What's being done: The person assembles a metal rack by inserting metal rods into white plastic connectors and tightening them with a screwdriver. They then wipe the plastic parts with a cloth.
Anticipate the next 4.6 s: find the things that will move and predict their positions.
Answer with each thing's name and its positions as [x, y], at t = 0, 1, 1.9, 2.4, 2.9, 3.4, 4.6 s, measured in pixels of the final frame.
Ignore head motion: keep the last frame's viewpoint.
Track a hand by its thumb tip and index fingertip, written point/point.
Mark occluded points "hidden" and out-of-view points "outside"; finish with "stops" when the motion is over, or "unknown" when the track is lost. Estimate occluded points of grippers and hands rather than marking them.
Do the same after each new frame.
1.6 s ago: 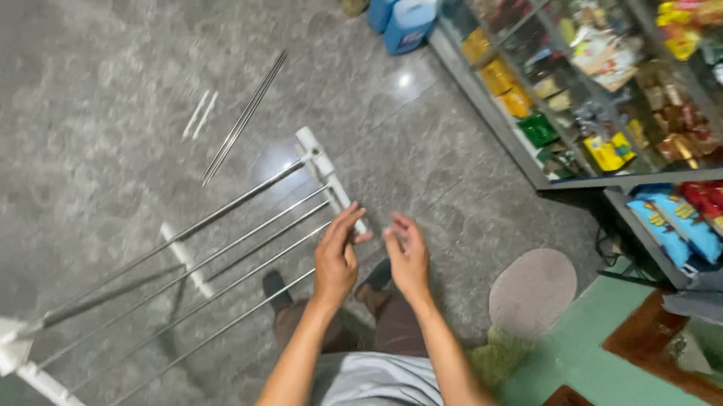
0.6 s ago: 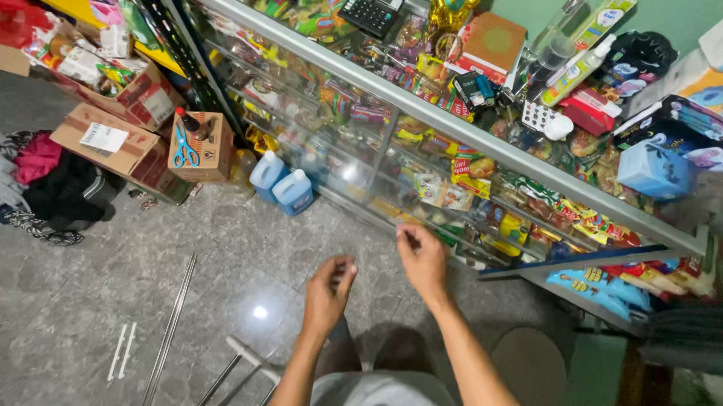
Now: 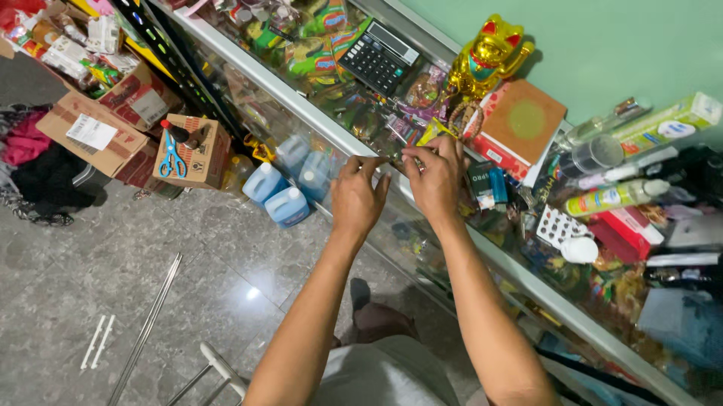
red-collared screwdriver with brown handle: hidden [420, 159] [420, 159] [420, 159] [420, 159] [420, 159] outside
small metal screw: hidden [377, 187] [268, 339] [282, 359] [403, 252] hidden outside
left hand: [389, 177]/[384, 159] [378, 194]/[372, 193] [271, 368]/[255, 361] [289, 381]/[274, 382] [402, 265]/[395, 263] [374, 224]/[379, 218] outside
right hand: [404, 161]/[405, 154] [387, 194]/[382, 177] [294, 323]/[284, 321] [299, 350]/[292, 349] [417, 250]/[409, 247] [433, 148]/[436, 145] outside

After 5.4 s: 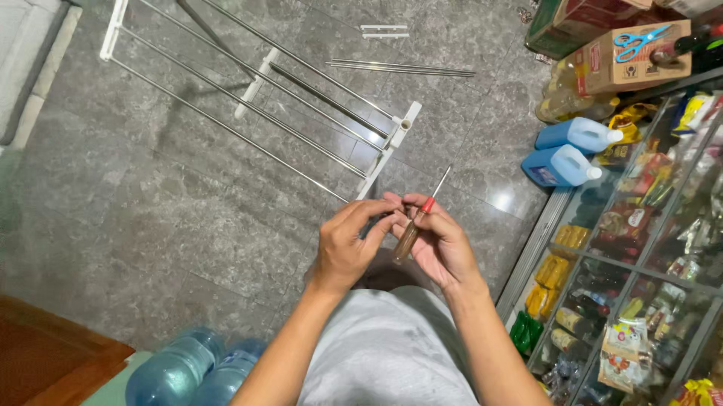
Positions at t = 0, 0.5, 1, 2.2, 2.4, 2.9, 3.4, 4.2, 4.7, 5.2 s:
red-collared screwdriver with brown handle: [420, 215] [370, 193] [354, 163] [401, 192] [400, 177] [381, 163] [404, 146] [403, 152] [403, 158] [406, 164]
left hand: [391, 216]/[389, 204] [350, 176]/[362, 154] [333, 148]/[335, 129] [348, 129]/[351, 124] [356, 122]/[360, 117] [376, 129]/[376, 124] [384, 129]/[384, 126] [387, 129]/[388, 127] [390, 133]/[389, 136] [392, 137]/[396, 137]
right hand: [421, 216]/[408, 197] [368, 188]/[359, 181] [366, 157]/[358, 149] [403, 189]/[404, 182] [414, 163]/[397, 163] [401, 146]/[387, 155] [402, 148]/[393, 149] [401, 145]/[389, 151] [400, 149]/[387, 154] [403, 154]/[392, 159]

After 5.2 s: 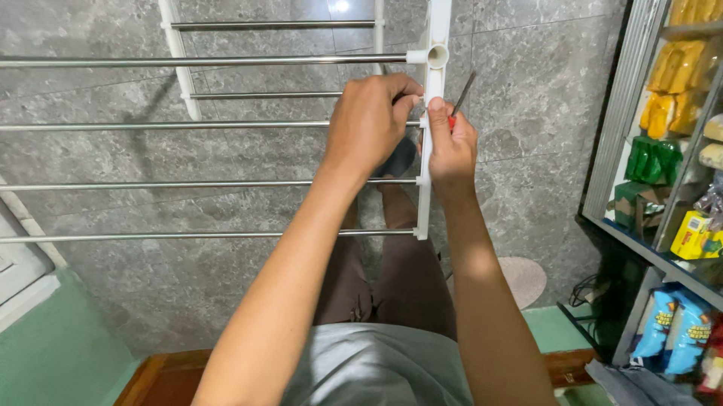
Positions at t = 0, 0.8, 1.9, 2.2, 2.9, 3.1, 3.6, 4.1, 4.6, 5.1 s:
red-collared screwdriver with brown handle: [453, 118] [454, 122] [460, 125] [464, 123] [465, 125] [469, 121] [471, 130] [469, 128] [493, 134] [524, 202]
left hand: [411, 96]/[416, 91] [417, 98]/[414, 104] [436, 120]/[419, 109] [465, 115]/[433, 112] [440, 98]/[433, 106] [450, 89]/[429, 112] [445, 125]/[447, 115] [445, 136]/[446, 125] [443, 130]/[439, 97] [500, 218]/[521, 197]
right hand: [439, 104]/[421, 116] [442, 107]/[424, 120] [446, 126]/[427, 126] [449, 127]/[430, 119] [453, 118]/[431, 125] [450, 106]/[436, 124] [461, 110]/[443, 129] [453, 110]/[436, 126] [475, 149]/[470, 131] [526, 219]/[501, 146]

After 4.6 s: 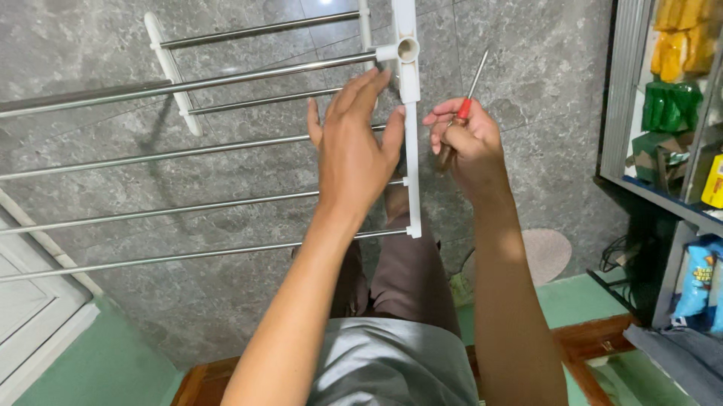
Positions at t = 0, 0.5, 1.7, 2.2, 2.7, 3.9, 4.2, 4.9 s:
red-collared screwdriver with brown handle: [463, 111] [491, 181] [687, 235] [620, 237] [559, 136] [503, 79] [500, 80] [491, 72]
metal rack with white plastic connectors: [220, 147] [220, 147] [220, 147] [220, 147] [220, 147] [220, 147] [220, 147] [288, 156]
small metal screw: hidden hidden [543, 182] [531, 197] [475, 112] [419, 89] [441, 84] [429, 79]
left hand: [399, 117]/[389, 83] [463, 202]/[477, 178] [538, 181]/[542, 169] [520, 193]/[524, 182] [473, 124]/[475, 101] [424, 102]/[416, 81] [450, 101]/[429, 94] [428, 96]/[407, 82]
right hand: [446, 129]/[440, 111] [489, 200]/[462, 124] [704, 253]/[653, 208] [645, 259]/[604, 224] [561, 147]/[541, 117] [507, 91]/[484, 69] [525, 86]/[481, 74] [510, 90]/[508, 60]

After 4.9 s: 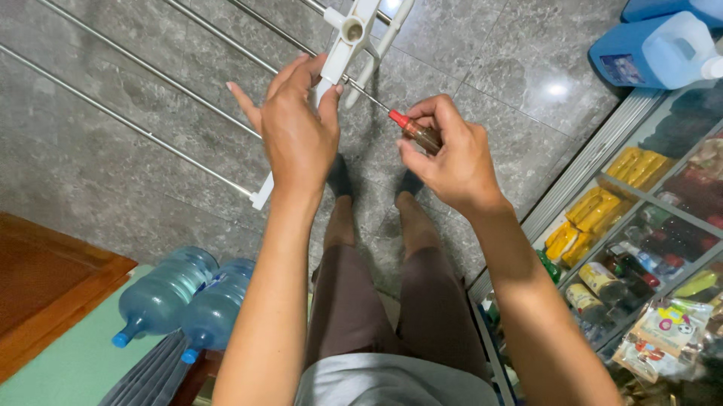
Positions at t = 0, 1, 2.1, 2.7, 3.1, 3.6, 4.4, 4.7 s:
metal rack with white plastic connectors: [226, 73] [221, 87] [219, 89] [221, 91] stops
left hand: [335, 92]/[326, 64] [352, 99]/[321, 68] [332, 97]/[318, 68] [330, 100]/[320, 71] [330, 101]/[318, 69] [328, 101]/[319, 70] [341, 96]/[318, 68] [341, 97]/[320, 68]
right hand: [402, 145]/[416, 119] [398, 144]/[420, 134] [410, 131]/[418, 131] [412, 127]/[416, 130] [411, 123]/[410, 135] [397, 146]/[423, 130] [409, 129]/[419, 130] [409, 124]/[413, 125]

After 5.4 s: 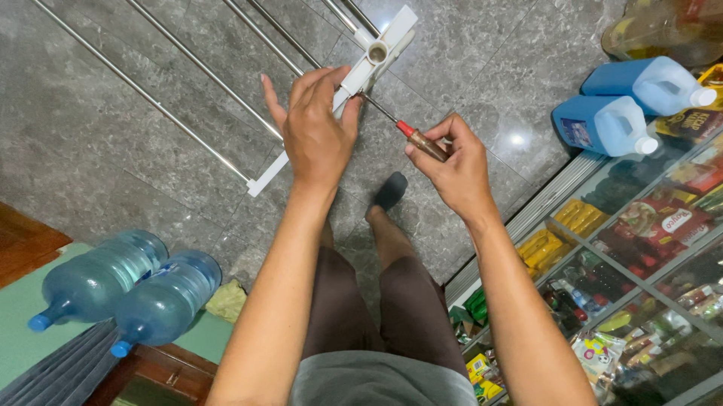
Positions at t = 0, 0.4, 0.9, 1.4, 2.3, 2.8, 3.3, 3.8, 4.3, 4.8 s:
metal rack with white plastic connectors: [237, 74] [237, 73] [237, 74] [234, 76] [232, 76] [230, 72] [228, 70] [226, 70] [224, 67] [223, 64]
left hand: [359, 101]/[346, 73] [358, 98]/[347, 72] [358, 97]/[346, 73] [355, 97]/[345, 72] [353, 98]/[343, 71] [351, 98]/[347, 71] [348, 98]/[344, 70] [346, 97]/[341, 75] stops
right hand: [412, 146]/[429, 143] [408, 153]/[422, 148] [407, 147]/[418, 145] [408, 144]/[410, 148] [407, 142]/[420, 139] [399, 142]/[412, 148] [403, 133]/[402, 161] [401, 134]/[408, 138] [403, 129]/[408, 145] [405, 125]/[406, 153]

